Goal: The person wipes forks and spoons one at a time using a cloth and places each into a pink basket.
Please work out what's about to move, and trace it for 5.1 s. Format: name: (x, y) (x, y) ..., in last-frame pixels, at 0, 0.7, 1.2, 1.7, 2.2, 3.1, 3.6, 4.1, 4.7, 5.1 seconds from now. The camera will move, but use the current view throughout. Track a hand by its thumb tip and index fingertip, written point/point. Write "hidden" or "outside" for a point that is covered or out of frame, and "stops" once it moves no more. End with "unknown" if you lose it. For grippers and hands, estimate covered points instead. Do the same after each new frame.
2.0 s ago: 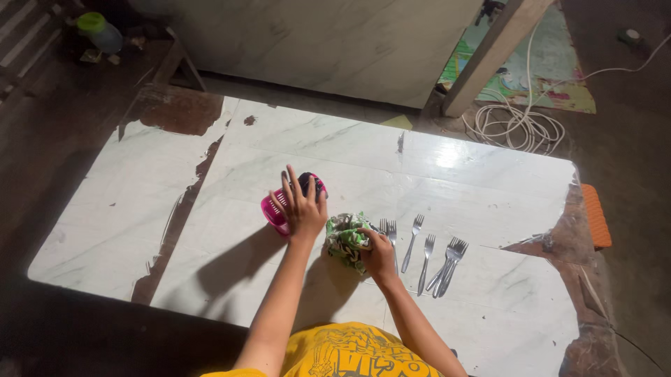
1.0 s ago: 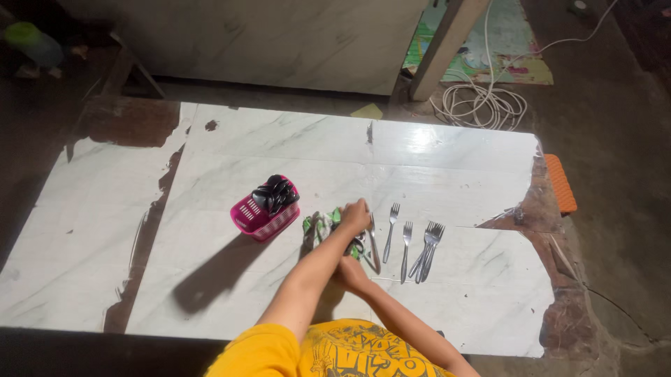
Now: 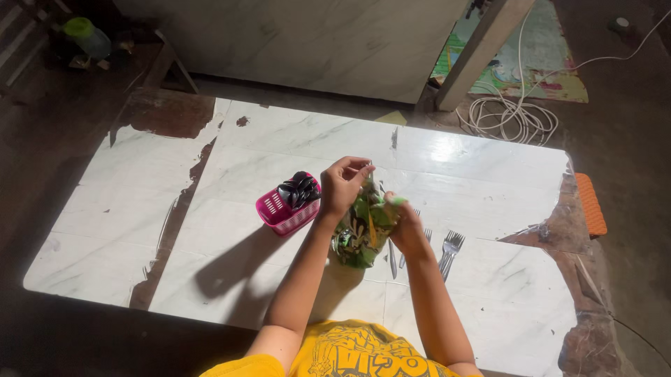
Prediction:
green patterned cloth: (365, 225) (358, 229) (356, 236) (361, 230) (357, 224) (364, 233) (369, 214) (359, 204) (359, 201) (366, 197)
metal fork: (370, 209) (362, 197) (360, 187) (354, 192) (356, 181) (367, 182) (383, 168) (378, 178) (375, 192) (368, 200)
left hand: (372, 168)/(369, 162) (370, 164)/(365, 159) (359, 143)/(355, 141) (360, 144)/(357, 143) (365, 142)/(360, 139) (367, 131)/(366, 127) (363, 178)/(353, 185) (369, 211)/(369, 224) (364, 213)/(364, 232) (361, 219)/(361, 239)
right hand: (392, 198)/(385, 198) (372, 205)/(382, 212) (373, 220)/(386, 230) (392, 201)/(385, 197) (370, 194)/(377, 195) (395, 216)/(392, 209) (385, 187)/(394, 183) (382, 183)/(382, 176) (378, 172)/(378, 167) (384, 164)/(392, 162)

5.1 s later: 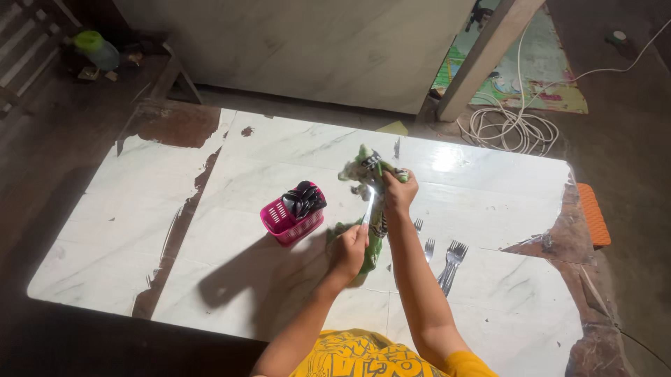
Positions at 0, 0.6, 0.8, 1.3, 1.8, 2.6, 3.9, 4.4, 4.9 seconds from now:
metal fork: (370, 199) (365, 191) (372, 190) (379, 206) (381, 203) (381, 196) (373, 191) (371, 198) (354, 206)
left hand: (363, 225)/(363, 245) (359, 224)/(363, 244) (368, 224)/(371, 243) (371, 237)/(370, 253) (370, 233)/(371, 251) (370, 220)/(370, 238) (367, 226)/(369, 243) (367, 231)/(368, 244) (349, 230)/(340, 246)
right hand: (386, 172)/(394, 170) (397, 184)/(387, 183) (385, 191)/(382, 185) (380, 185)/(376, 182) (382, 186)/(379, 181) (382, 176)/(382, 174) (401, 179)/(390, 179) (381, 175)/(381, 168) (391, 180)/(378, 181)

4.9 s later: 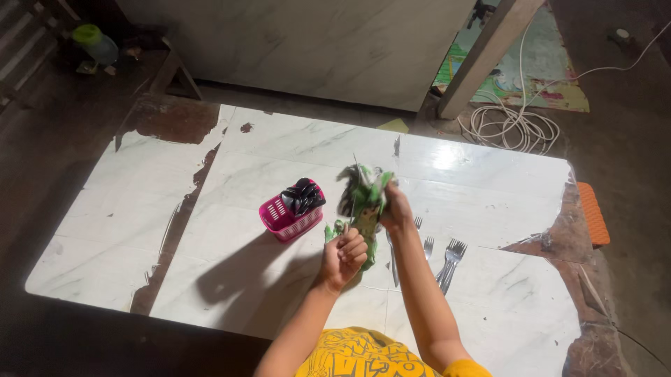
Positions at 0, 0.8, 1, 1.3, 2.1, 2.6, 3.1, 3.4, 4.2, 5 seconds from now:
green patterned cloth: (364, 207) (364, 217) (364, 217) (372, 210) (366, 221) (360, 230) (353, 239) (353, 241) stops
metal fork: (353, 204) (371, 195) (372, 196) (374, 204) (369, 184) (366, 186) (349, 156) (282, 155) hidden (275, 200)
left hand: (349, 228)/(339, 244) (358, 239)/(363, 239) (363, 231)/(368, 236) (355, 239)/(356, 248) (358, 220)/(363, 223) (361, 162)/(359, 163) (329, 127)/(331, 127) (253, 142)/(249, 141) (270, 197)/(270, 191) (387, 222)/(389, 211)
right hand: (391, 178)/(378, 180) (372, 202)/(370, 193) (378, 185)/(374, 182) (393, 163)/(385, 163) (373, 186)/(371, 183) (362, 196)/(363, 195) (362, 226)/(362, 219) (371, 245)/(371, 239) (368, 246)/(372, 241) (362, 247)/(369, 241)

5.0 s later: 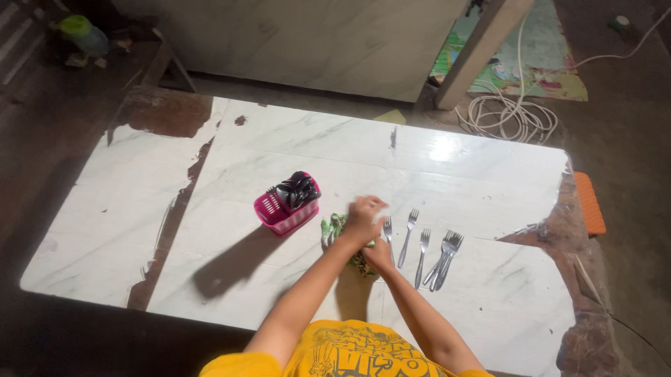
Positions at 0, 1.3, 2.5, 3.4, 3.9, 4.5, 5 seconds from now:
green patterned cloth: (348, 241) (350, 231) (360, 225) (357, 227) (356, 233) (359, 216) (356, 229)
metal fork: (389, 241) (398, 203) (363, 180) (355, 171) (351, 155) (370, 178) (357, 174)
left hand: (384, 218)/(386, 207) (394, 196)/(384, 185) (363, 161)/(365, 163) (353, 153)/(357, 149) (340, 126)/(340, 128) (364, 160)/(371, 156) (358, 150)/(357, 153)
right hand: (359, 243)/(367, 237) (366, 239)/(364, 237) (368, 193)/(366, 201) (363, 198)/(361, 204) (371, 218)/(370, 220) (383, 172)/(367, 178) (375, 201)/(359, 203)

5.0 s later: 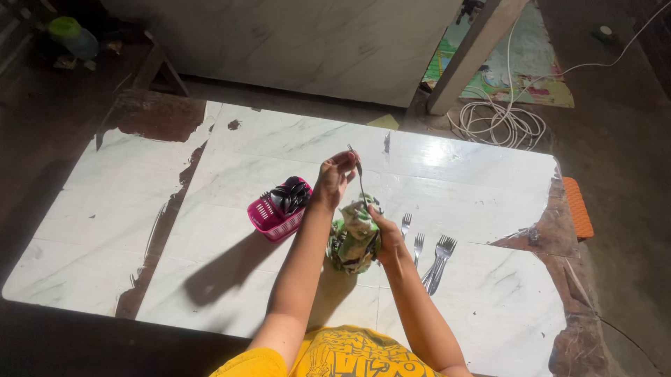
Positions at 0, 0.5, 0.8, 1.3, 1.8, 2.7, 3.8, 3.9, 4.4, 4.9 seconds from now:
green patterned cloth: (354, 235) (356, 239) (349, 241) (345, 236) (362, 212) (353, 205) (359, 217) (356, 217) (354, 219) (364, 223)
metal fork: (361, 182) (344, 176) (341, 188) (344, 196) (350, 207) (368, 202) (346, 224) (348, 217) (350, 203) (350, 207)
left hand: (356, 157)/(355, 160) (329, 154)/(333, 145) (327, 166)/(331, 157) (332, 170)/(334, 165) (346, 178)/(349, 174) (369, 237)/(354, 244) (339, 251)/(341, 271) (342, 246)/(345, 265) (345, 228)/(349, 247) (343, 233)/(347, 251)
right hand: (373, 208)/(357, 209) (367, 222)/(361, 217) (344, 240)/(368, 216) (350, 256)/(355, 259) (397, 185)/(379, 184) (368, 195)/(364, 190) (399, 185)/(381, 199) (394, 188)/(374, 201) (367, 214)/(375, 189) (366, 217)/(370, 205)

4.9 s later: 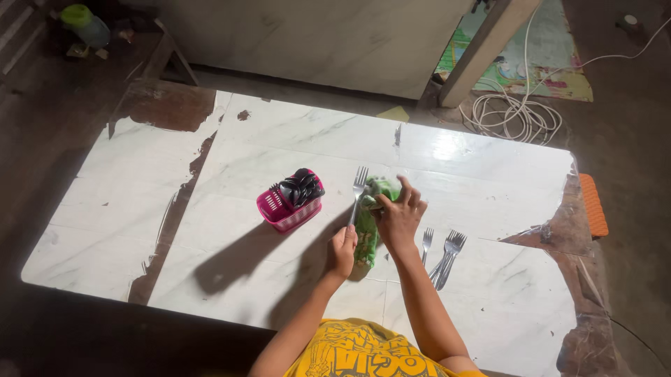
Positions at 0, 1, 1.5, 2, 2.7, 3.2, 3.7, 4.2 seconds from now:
green patterned cloth: (371, 218) (357, 206) (356, 214) (350, 210) (363, 206) (360, 208) (361, 205) (366, 197)
metal fork: (356, 201) (369, 209) (371, 218) (368, 211) (362, 216) (359, 201) (370, 223) (364, 243)
left hand: (349, 226)/(353, 245) (362, 236)/(362, 256) (365, 241)/(361, 261) (359, 234)/(359, 253) (356, 244)/(357, 263) (354, 229)/(356, 248) (366, 239)/(362, 258) (355, 259)/(353, 279)
right hand: (373, 211)/(377, 199) (384, 195)/(374, 197) (368, 200)/(361, 201) (363, 202)/(360, 200) (398, 171)/(378, 181) (380, 197)/(373, 203) (391, 188)/(380, 189) (403, 180)/(386, 181)

